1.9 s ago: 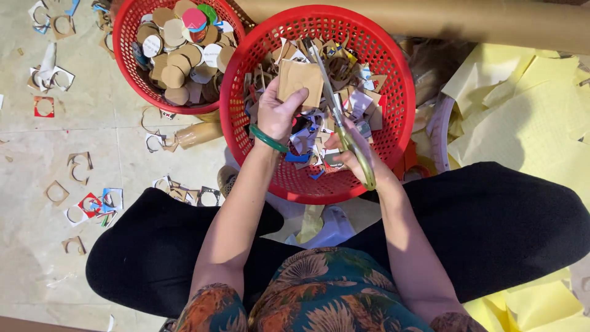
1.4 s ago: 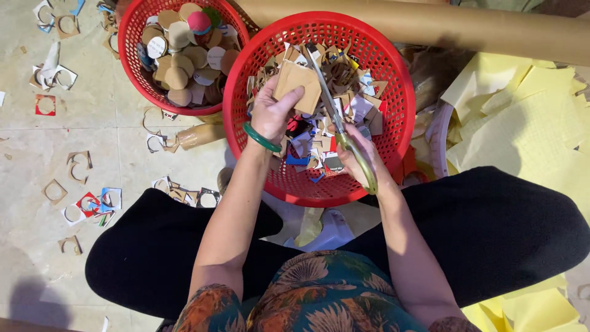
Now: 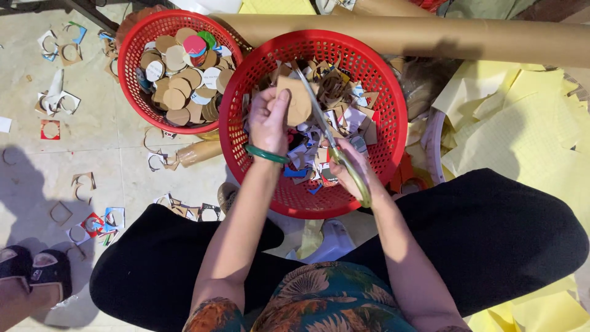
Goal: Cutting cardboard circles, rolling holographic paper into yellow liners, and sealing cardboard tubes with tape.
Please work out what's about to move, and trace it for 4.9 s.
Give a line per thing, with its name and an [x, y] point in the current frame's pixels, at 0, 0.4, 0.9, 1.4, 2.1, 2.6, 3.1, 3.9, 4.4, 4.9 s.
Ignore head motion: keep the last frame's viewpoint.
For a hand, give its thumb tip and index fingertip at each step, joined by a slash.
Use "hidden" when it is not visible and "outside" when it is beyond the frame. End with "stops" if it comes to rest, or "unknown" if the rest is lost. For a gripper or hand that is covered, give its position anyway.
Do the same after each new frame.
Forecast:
large gold-handled scissors: [334, 145] [337, 140] [340, 142] [343, 146] [342, 145] [343, 145] [343, 147] [342, 141] [340, 143] [359, 148]
brown cardboard piece: [293, 101] [309, 100] [304, 99] [304, 110] [311, 104] [306, 102] [306, 105] [312, 117] [308, 113] [236, 64]
left hand: [287, 95]/[285, 92] [313, 108]/[308, 100] [308, 109]/[307, 98] [312, 115]/[314, 103] [321, 107]/[320, 101] [314, 109]/[314, 102] [309, 114]/[312, 110] [309, 114]/[311, 115] [306, 109]/[306, 111] [239, 76]/[240, 74]
right hand: [330, 167]/[325, 143] [342, 168]/[335, 132] [345, 167]/[330, 141] [355, 166]/[331, 149] [351, 170]/[334, 137] [350, 164]/[331, 147] [345, 166]/[331, 149] [346, 168]/[340, 138] [340, 162]/[333, 148] [347, 152]/[355, 152]

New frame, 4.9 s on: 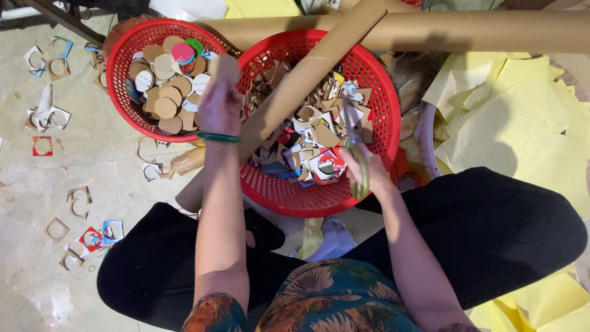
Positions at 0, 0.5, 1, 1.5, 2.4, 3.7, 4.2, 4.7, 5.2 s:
large gold-handled scissors: [352, 146] [341, 144] [325, 131] hidden hidden hidden hidden hidden hidden
long brown paper roll: [281, 103] [299, 93] [314, 118] [360, 35] [390, 107] [359, 113] [350, 104] [350, 108] [324, 144]
white paper roll: hidden hidden [210, 120] [210, 120] [356, 125] [389, 107] [406, 105] [414, 121] [397, 108]
left hand: [228, 82]/[229, 80] [293, 127]/[264, 99] [302, 98]/[308, 102] [330, 105]/[323, 90] [348, 127]/[357, 115] [345, 112]/[348, 102] [338, 102]/[341, 86] [331, 110]/[355, 107] [311, 92]/[335, 96]
right hand: [340, 151]/[348, 151] [325, 146]/[341, 138] [316, 150]/[321, 141] [417, 110]/[381, 79] [425, 87]/[398, 82] [410, 83]/[406, 65] [429, 89]/[419, 72] [432, 127]/[416, 103] [414, 90]/[412, 77]

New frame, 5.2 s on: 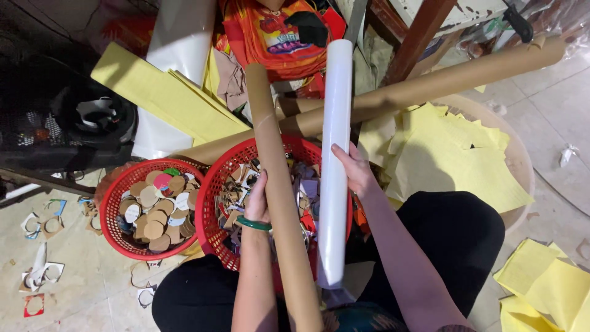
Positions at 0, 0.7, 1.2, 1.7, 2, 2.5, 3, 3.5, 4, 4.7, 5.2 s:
large gold-handled scissors: hidden hidden hidden [282, 210] [282, 210] [281, 206] [283, 209] [283, 186] [273, 192] [269, 187] [273, 186]
long brown paper roll: [281, 203] [291, 177] [280, 120] [527, 83] hidden hidden hidden hidden hidden hidden hidden
white paper roll: [336, 164] [398, 138] [397, 127] stops
left hand: [263, 171]/[282, 169] [286, 177]/[279, 157] [300, 187]/[270, 156] [229, 174]/[221, 161] [237, 197]/[238, 196] [257, 241]/[246, 235] [268, 258]/[265, 250] [259, 185]/[258, 178] [259, 177]/[253, 166] [258, 177]/[252, 167] [256, 177]/[248, 167]
right hand: [333, 148]/[332, 141] [385, 147]/[393, 143] [306, 261]/[300, 242] [482, 125]/[468, 96] [300, 191]/[300, 186] [278, 243]/[286, 199] [283, 242]/[293, 200] [299, 197]/[289, 193] [298, 213]/[286, 198] [293, 208]/[286, 187] [291, 202]/[286, 195]

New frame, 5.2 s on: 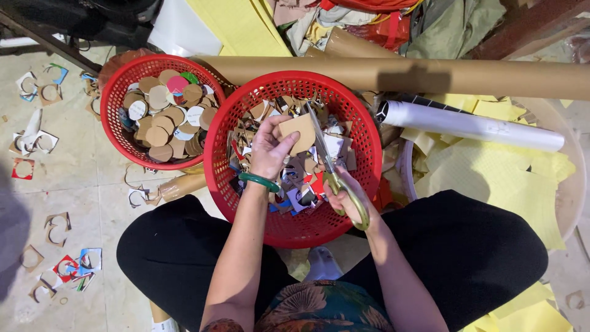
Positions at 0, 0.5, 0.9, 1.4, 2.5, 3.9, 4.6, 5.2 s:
large gold-handled scissors: [332, 170] [333, 167] [328, 169] [326, 168] [431, 157] [342, 158] [336, 155] [328, 161]
brown cardboard piece: [299, 134] [304, 140] [299, 139] [293, 135] [373, 135] [317, 128] [316, 134] [306, 140]
left hand: [299, 137]/[293, 122] [302, 140]/[295, 121] [296, 137]/[289, 122] [288, 132]/[281, 121] [408, 140]/[412, 123] [317, 137]/[316, 132] [311, 141]/[311, 134] [303, 146]/[307, 142]
right hand: [335, 187]/[323, 168] [336, 190]/[324, 166] [341, 199]/[323, 163] [343, 195]/[318, 167] [423, 218]/[388, 163] [343, 202]/[338, 158] [356, 198]/[326, 156] [361, 202]/[316, 162]

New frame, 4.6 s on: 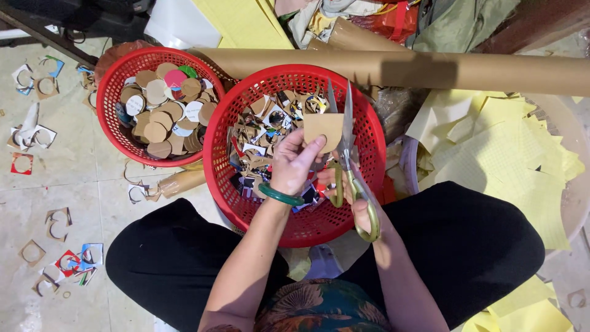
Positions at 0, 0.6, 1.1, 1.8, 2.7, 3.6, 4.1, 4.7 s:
large gold-handled scissors: [348, 161] [341, 167] [336, 164] [337, 167] [341, 167] [337, 165] [337, 162] [334, 170]
brown cardboard piece: [324, 132] [313, 138] [307, 127] [306, 126] [308, 139] [302, 126] [309, 132] [292, 126]
left hand: [319, 139]/[319, 132] [310, 144]/[315, 140] [307, 132]/[304, 123] [308, 131]/[309, 124] [309, 141]/[313, 133] [296, 138]/[294, 134] [300, 139]/[301, 133] [278, 120]/[278, 117]
right hand: [365, 203]/[334, 155] [370, 207]/[324, 162] [358, 197]/[325, 163] [355, 206]/[330, 162] [365, 203]/[326, 165] [356, 194]/[324, 167] [361, 193]/[324, 162] [343, 194]/[322, 169]

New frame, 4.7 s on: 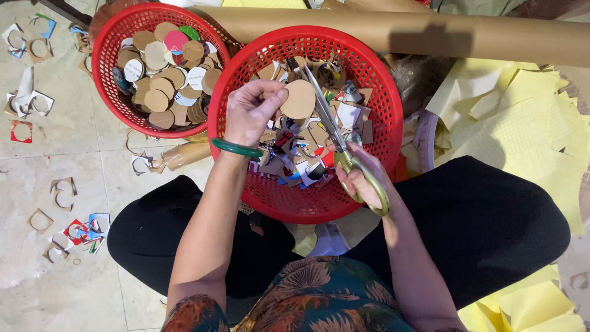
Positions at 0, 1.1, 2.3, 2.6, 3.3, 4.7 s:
large gold-handled scissors: [343, 148] [393, 121] [383, 124] [387, 122] [389, 115] [352, 120]
brown cardboard piece: [298, 100] [191, 51] stops
short brown paper roll: hidden hidden hidden [174, 108] [174, 108] [319, 142]
holographic paper roll: hidden hidden hidden hidden [123, 153] [290, 118]
left hand: [283, 93]/[282, 89] [325, 172]/[335, 150] [315, 152]/[321, 128] [305, 159]/[306, 147] [315, 135]/[308, 118] [292, 129]/[291, 127]
right hand: [353, 174]/[330, 147] [401, 137]/[376, 125] [388, 134]/[367, 123] [395, 131]/[370, 123] [387, 123]/[375, 111] [317, 123]/[313, 125]

